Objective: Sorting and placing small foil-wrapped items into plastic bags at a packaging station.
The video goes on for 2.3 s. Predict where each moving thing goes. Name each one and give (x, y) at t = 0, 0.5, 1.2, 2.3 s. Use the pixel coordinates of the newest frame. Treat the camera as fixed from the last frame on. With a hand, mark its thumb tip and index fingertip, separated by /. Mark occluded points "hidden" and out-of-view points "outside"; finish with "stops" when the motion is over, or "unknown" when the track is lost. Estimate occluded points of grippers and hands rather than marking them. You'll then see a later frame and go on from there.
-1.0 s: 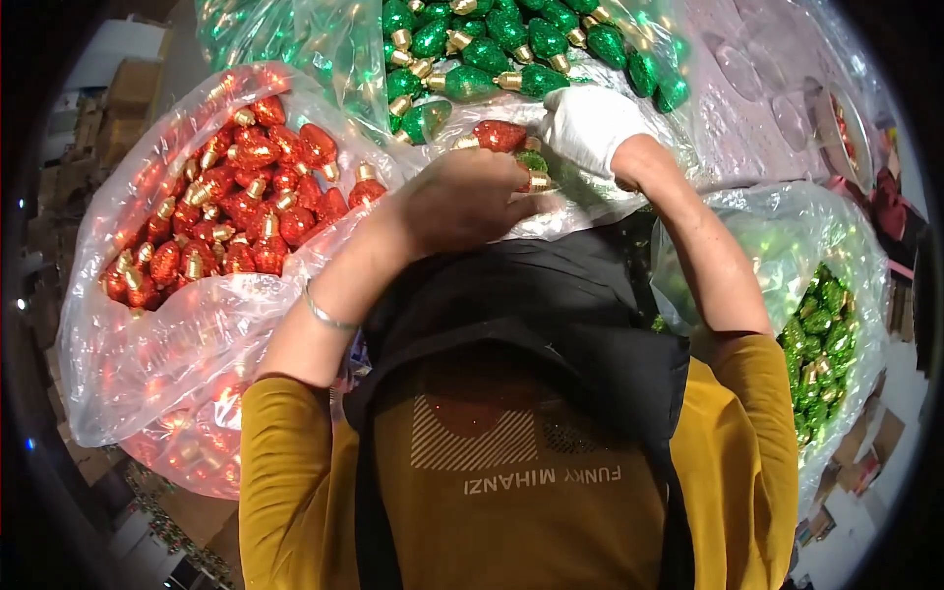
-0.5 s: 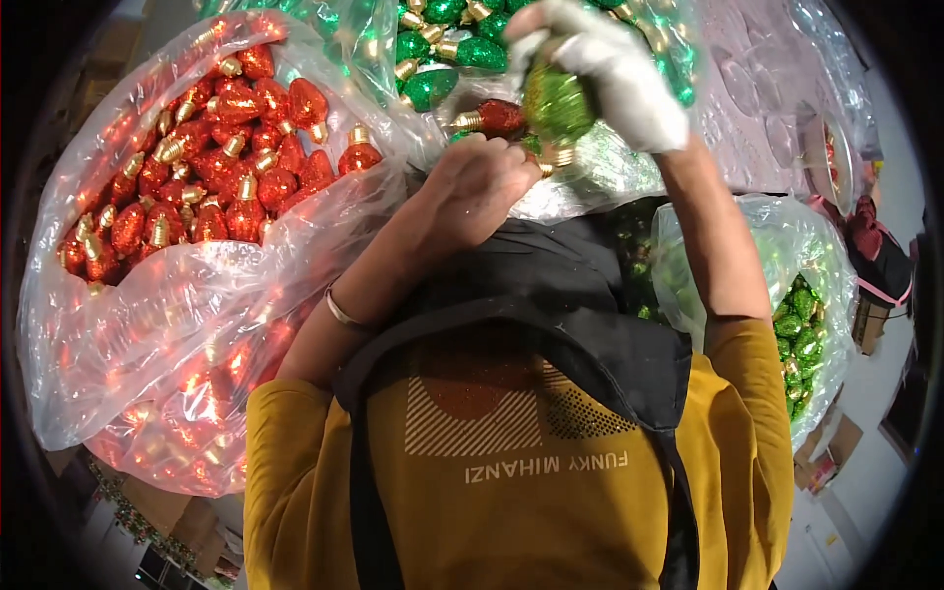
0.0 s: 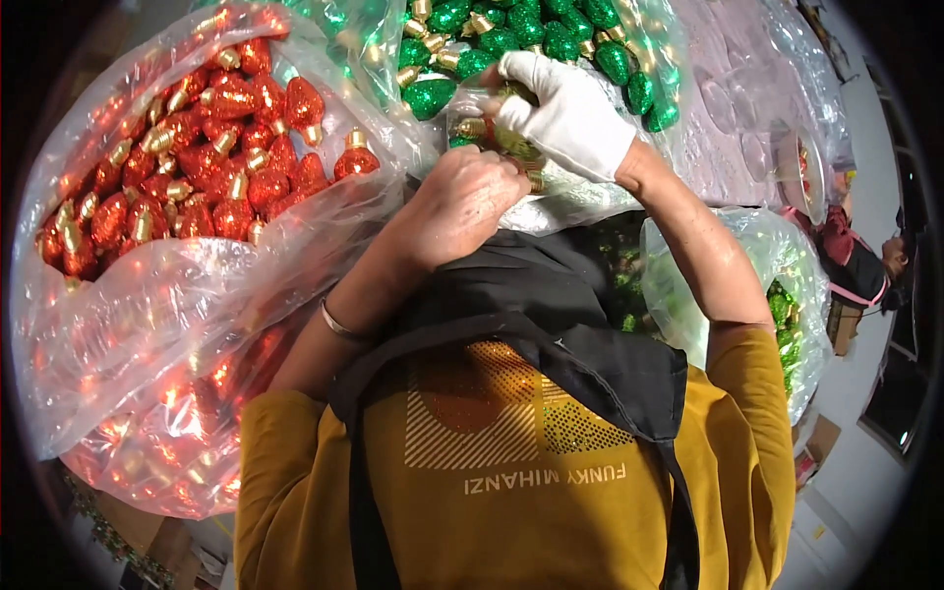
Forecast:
light green glitter bulb ornament: (516, 133) (538, 133) (462, 128) (467, 104)
left hand: (500, 203)/(516, 191) (494, 208)/(503, 200) (500, 203)/(507, 190) (492, 175)/(490, 167)
right hand: (487, 109)/(486, 88) (511, 127)/(512, 98) (489, 110)/(492, 104) (509, 111)/(510, 96)

